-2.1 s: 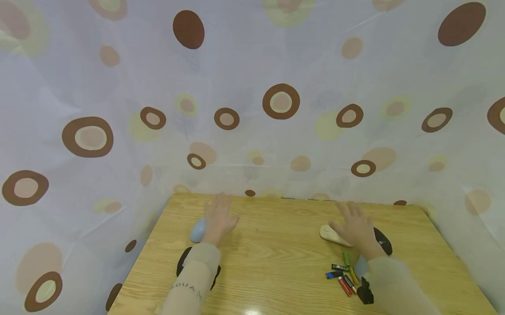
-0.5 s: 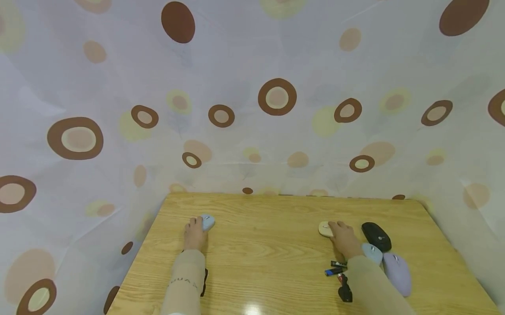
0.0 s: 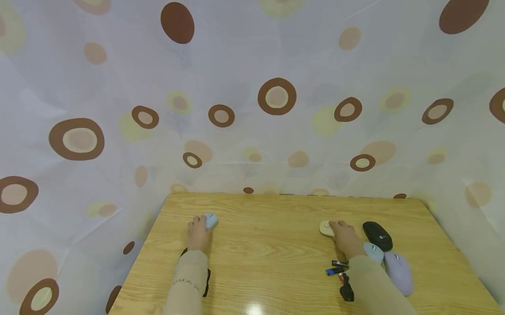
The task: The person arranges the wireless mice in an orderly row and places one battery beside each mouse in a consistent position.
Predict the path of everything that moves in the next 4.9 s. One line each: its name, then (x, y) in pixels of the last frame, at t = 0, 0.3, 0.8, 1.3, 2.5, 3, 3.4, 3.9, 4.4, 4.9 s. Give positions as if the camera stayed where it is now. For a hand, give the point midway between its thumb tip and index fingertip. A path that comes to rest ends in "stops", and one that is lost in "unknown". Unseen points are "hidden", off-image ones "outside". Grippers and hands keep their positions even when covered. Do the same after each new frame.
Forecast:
light blue wireless mouse: (207, 225) (215, 218) (226, 229) (230, 238) stops
cream wireless mouse: (330, 230) (329, 230) (329, 230) (329, 230) (329, 229) (311, 222) (290, 233) (282, 240) stops
left hand: (217, 220) (226, 215) (235, 225) (239, 234) stops
right hand: (334, 228) (334, 227) (334, 228) (334, 227) (333, 226) (313, 219) (295, 227) (287, 232) stops

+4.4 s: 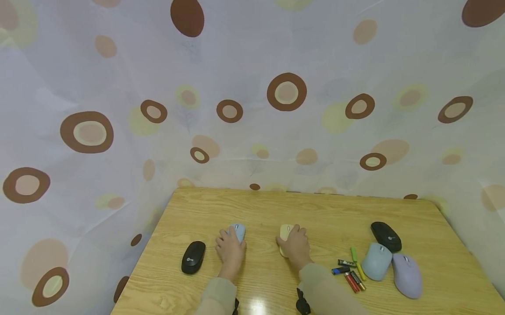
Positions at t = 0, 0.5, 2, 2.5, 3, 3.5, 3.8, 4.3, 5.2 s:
light blue wireless mouse: (377, 261) (377, 261) hidden hidden hidden (342, 229) (333, 234) (331, 238) (332, 239)

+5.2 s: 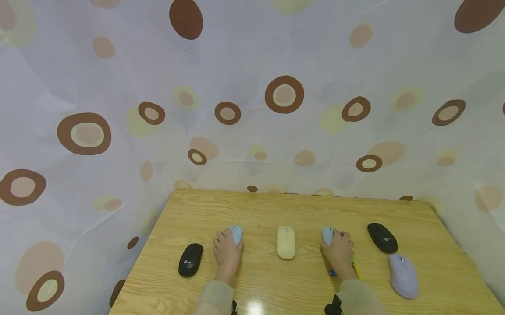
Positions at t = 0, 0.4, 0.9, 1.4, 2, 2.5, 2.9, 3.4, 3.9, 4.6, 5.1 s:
black wireless mouse: (190, 260) (190, 260) (193, 255) (193, 256) (193, 256) (205, 261) (219, 269) (226, 276) stops
left hand: (243, 233) (229, 228) (205, 242) (203, 250) (203, 249) (215, 254) (230, 262) (235, 269) stops
right hand: (332, 233) (332, 233) (332, 233) (332, 233) (332, 233) (332, 233) (332, 233) (332, 233) (332, 233) (333, 231) (366, 228)

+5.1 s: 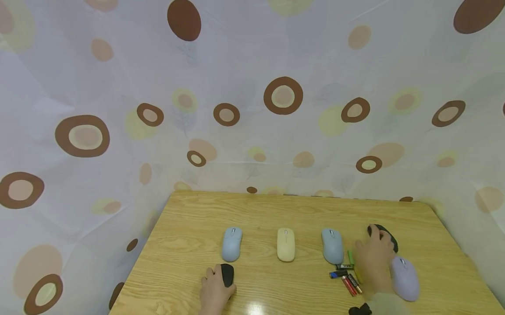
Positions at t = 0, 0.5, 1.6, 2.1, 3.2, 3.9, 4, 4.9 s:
lavender wireless mouse: (406, 278) (398, 266) hidden (341, 261) (284, 284) stops
right hand: (366, 230) (397, 261) unknown

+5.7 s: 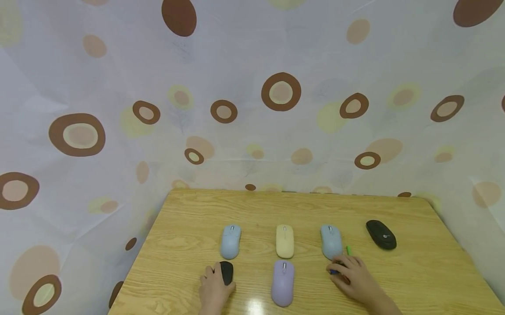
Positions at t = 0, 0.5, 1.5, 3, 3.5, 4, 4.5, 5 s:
bunch of assorted batteries: (346, 275) (346, 274) (364, 275) (381, 272) (384, 275) stops
right hand: (331, 269) (335, 268) (353, 267) (369, 260) (378, 236) (377, 224) (378, 229) (378, 228)

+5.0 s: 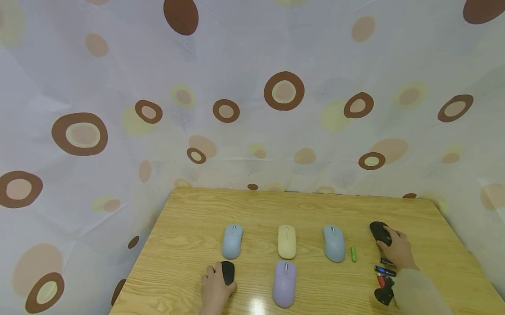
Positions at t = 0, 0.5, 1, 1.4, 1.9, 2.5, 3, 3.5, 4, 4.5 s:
black wireless mouse: (383, 234) (386, 229) (387, 241) (364, 263) (345, 284) (341, 290) stops
light green battery: (353, 254) (353, 254) (353, 254) (353, 254) (353, 254) (353, 254) (353, 254) (353, 254) (354, 252) (351, 244)
right hand: (382, 230) (387, 223) (383, 237) (363, 259) (346, 277) (340, 284) (342, 280) (357, 248) (357, 246) (353, 240)

